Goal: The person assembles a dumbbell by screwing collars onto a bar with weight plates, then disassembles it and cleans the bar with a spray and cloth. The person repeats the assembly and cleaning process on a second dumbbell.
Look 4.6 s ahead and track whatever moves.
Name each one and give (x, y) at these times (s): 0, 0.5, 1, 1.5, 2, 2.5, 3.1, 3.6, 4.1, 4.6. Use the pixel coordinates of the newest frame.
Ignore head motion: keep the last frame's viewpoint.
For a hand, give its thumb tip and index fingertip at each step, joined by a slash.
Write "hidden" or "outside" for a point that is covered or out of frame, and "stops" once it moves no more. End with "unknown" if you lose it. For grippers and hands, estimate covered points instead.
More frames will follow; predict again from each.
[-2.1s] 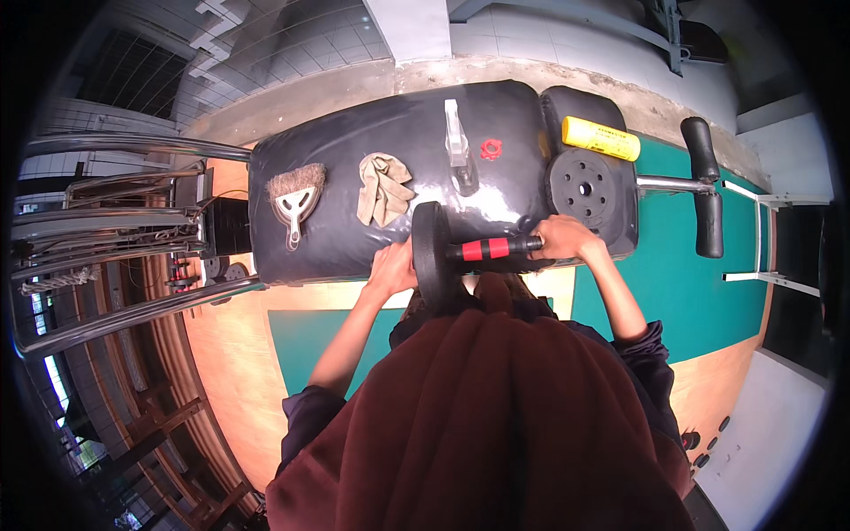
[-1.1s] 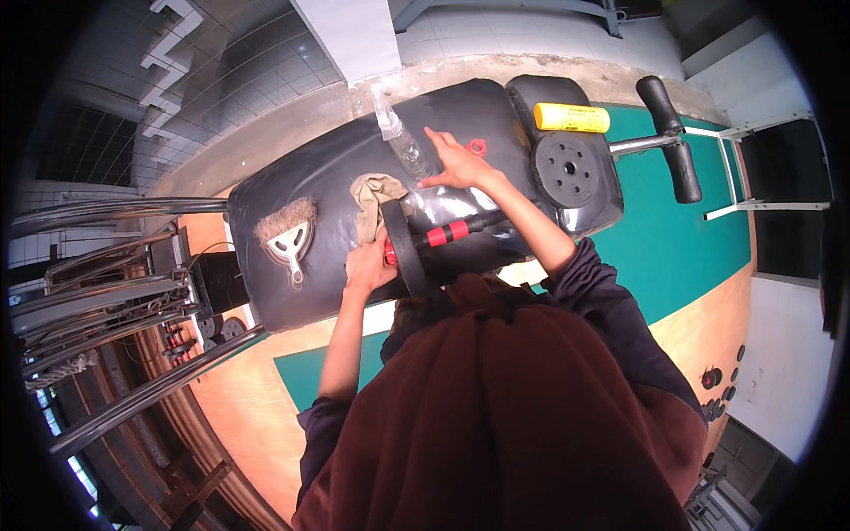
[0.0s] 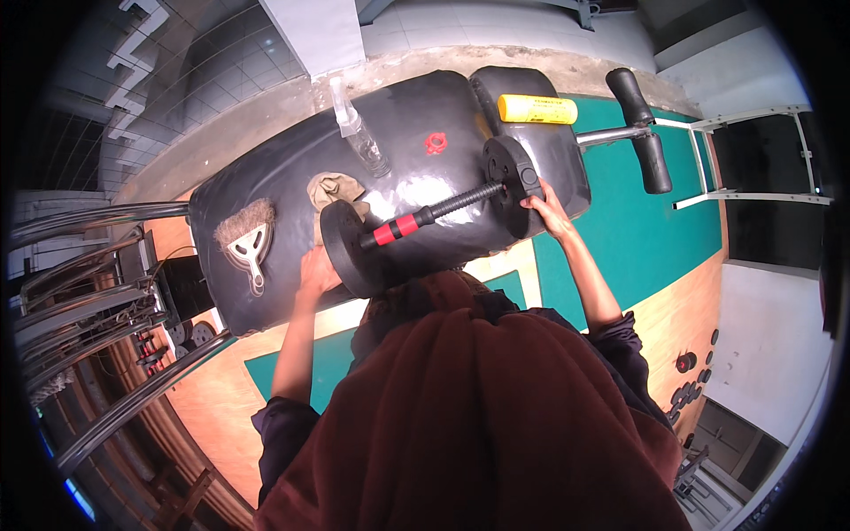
black weight plate with holes: (511, 186) (494, 185) (445, 208) stops
red screw collar: (434, 142) (434, 142) (434, 142) (457, 127) (507, 178) (507, 182) (507, 181) (500, 185) (493, 187) (485, 192)
right hand: (520, 198)/(516, 177) (491, 194)/(510, 171) (449, 187)/(455, 169) (452, 128)/(460, 121) (511, 185)/(510, 165) (509, 169)/(505, 171) (521, 169)/(508, 164) (518, 171)/(511, 167) (520, 180)/(515, 177) (520, 182)/(517, 178)

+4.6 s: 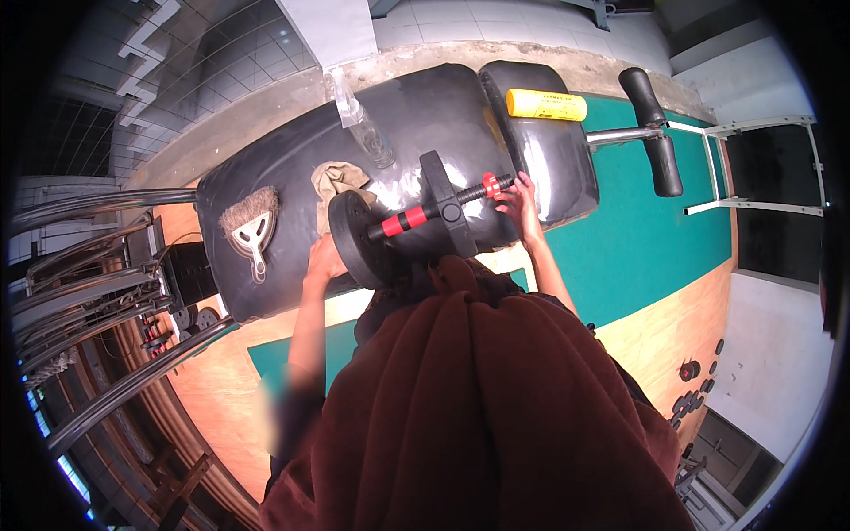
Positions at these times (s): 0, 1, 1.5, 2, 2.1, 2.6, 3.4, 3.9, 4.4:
dumbbell bar with red grip and black plate: (404, 222) (404, 225) (404, 222) (405, 222) (406, 221) (417, 222) (425, 213) stops
black weight plate with holes: (449, 207) (449, 212) (449, 207) (449, 208) (450, 206) (462, 204) (463, 197) stops
red screw collar: (490, 186) (472, 199) (465, 199) hidden hidden hidden hidden hidden hidden
left hand: (358, 254)/(346, 241) (358, 260)/(346, 246) (358, 257)/(345, 242) (359, 256)/(347, 241) (361, 256)/(349, 241) (370, 255)/(357, 239) (370, 251)/(367, 226) (370, 254)/(366, 232) (373, 260)/(369, 248)
right hand: (526, 177)/(523, 173) (518, 188)/(510, 182) (501, 192)/(505, 194) (476, 207)/(463, 185) (472, 203)/(467, 191) (474, 205)/(476, 199) (486, 193)/(481, 189) (488, 204)/(476, 194) (491, 200)/(494, 196)

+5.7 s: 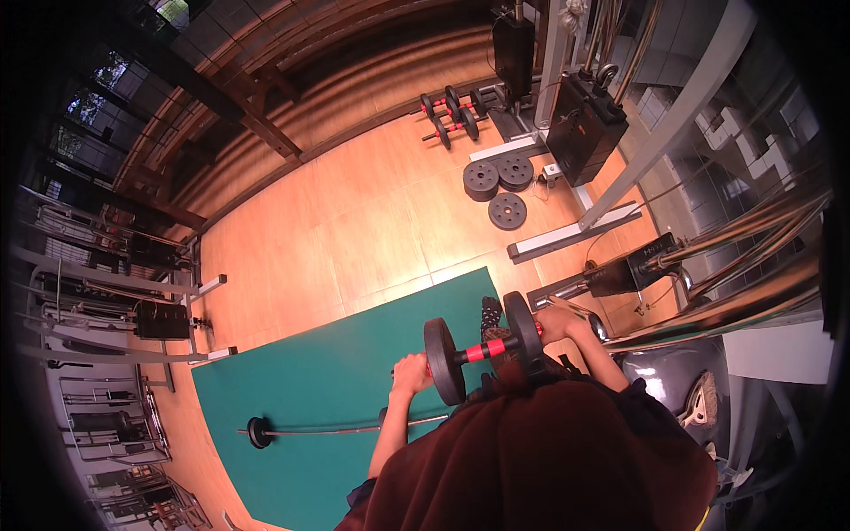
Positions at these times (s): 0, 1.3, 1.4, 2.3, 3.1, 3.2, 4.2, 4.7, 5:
dumbbell bar with red grip and black plate: (485, 350) (432, 118) (434, 123) (439, 131) (438, 123) (438, 123) (438, 123) hidden hidden
black weight plate with holes: (523, 332) (455, 128) (456, 134) (456, 140) (453, 132) (453, 132) hidden hidden hidden
left hand: (433, 374)/(423, 363) (417, 172)/(414, 169) (418, 178)/(417, 174) (426, 179)/(427, 177) (393, 175)/(399, 173) (387, 167)/(393, 166) (319, 316)/(317, 325) (434, 387)/(462, 417) (561, 325)/(569, 325)
right hand: (541, 347)/(528, 329) (474, 152)/(474, 153) (474, 156)/(475, 157) (473, 158)/(471, 157) (452, 190)/(453, 185) (445, 197)/(446, 193) (407, 306)/(415, 310) (425, 386)/(432, 388) (380, 410)/(387, 412)

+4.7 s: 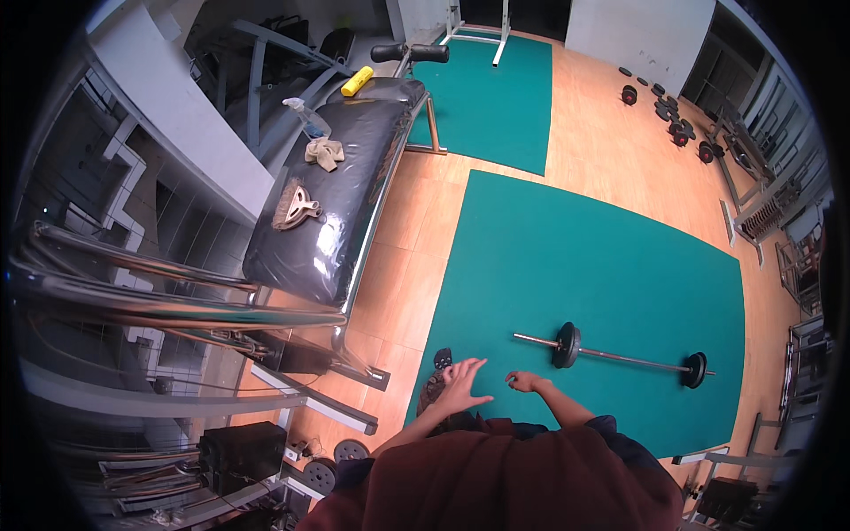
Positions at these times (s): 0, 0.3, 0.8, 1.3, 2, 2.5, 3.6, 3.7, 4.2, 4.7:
dumbbell bar with red grip and black plate: (628, 94) (628, 94) (628, 94) (628, 94) (628, 94) (628, 94) (628, 94) (628, 94) (625, 95) (634, 62)
red screw collar: hidden hidden (628, 99) (628, 99) (628, 99) (628, 99) hidden hidden (624, 104) (628, 66)
black weight plate with holes: hidden hidden (629, 98) (629, 98) (629, 98) (629, 98) (629, 98) (629, 98) (626, 100) (631, 62)
left hand: (489, 401)/(482, 361) (365, 362)/(360, 354) (521, 202)/(521, 200) (489, 174)/(483, 177) (598, 97)/(597, 99) (569, 93)/(563, 96) (624, 85)/(625, 86) (623, 88)/(625, 89) (623, 90)/(622, 91) (635, 60)/(632, 64)
right hand: (509, 386)/(506, 379) (563, 381)/(559, 375) (564, 323)/(570, 319) (589, 241)/(589, 247) (630, 161)/(631, 167) (640, 115)/(637, 117) (627, 101)/(629, 106) (625, 103)/(628, 108) (623, 103)/(623, 106) (628, 62)/(628, 65)

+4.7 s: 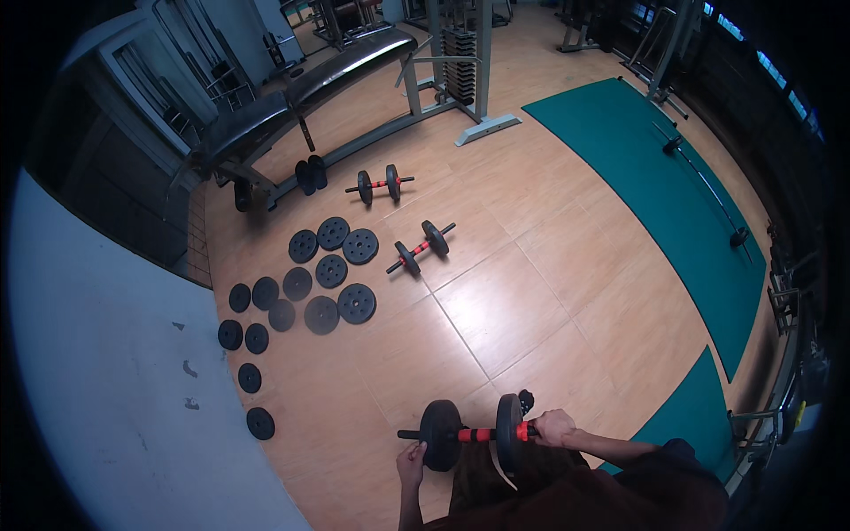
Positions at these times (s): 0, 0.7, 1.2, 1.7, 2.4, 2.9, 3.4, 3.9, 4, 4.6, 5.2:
dumbbell bar with red grip and black plate: (474, 435) (693, 409) (762, 350) (792, 353) (807, 350) (814, 360) (812, 364) stops
red screw collar: (523, 431) (686, 448) hidden hidden (799, 376) (806, 382) (805, 384) (800, 385) (800, 385) (799, 385) (806, 383)
black weight plate with holes: (509, 434) (695, 436) (758, 380) (788, 376) (804, 366) (810, 374) (810, 377) stops
left hand: (414, 442)/(419, 439) (678, 369)/(678, 369) (761, 313)/(758, 311) (800, 329)/(797, 329) (810, 330)/(804, 335) (815, 345)/(811, 350) unknown
right hand: (534, 439)/(539, 431) (684, 454)/(685, 449) (749, 393)/(748, 393) (775, 389)/(773, 392) (800, 370)/(797, 376) (807, 377)/(806, 383) stops

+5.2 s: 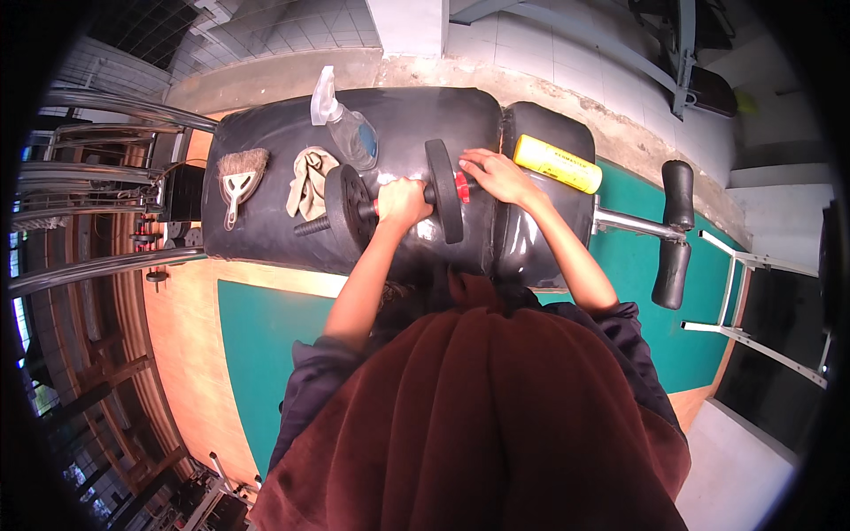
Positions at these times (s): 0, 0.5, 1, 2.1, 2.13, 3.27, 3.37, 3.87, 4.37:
red screw collar: (462, 186) (471, 188) (480, 188) (499, 184) (501, 186) (510, 181) (510, 180) (537, 177) (543, 205)
right hand: (468, 157)/(475, 159) (471, 145)/(470, 159) (473, 155)/(480, 166) (506, 160)/(504, 170) (510, 156)/(505, 166) (509, 168)/(507, 156) (512, 164)/(507, 149) (532, 174)/(522, 170) (530, 208)/(547, 196)

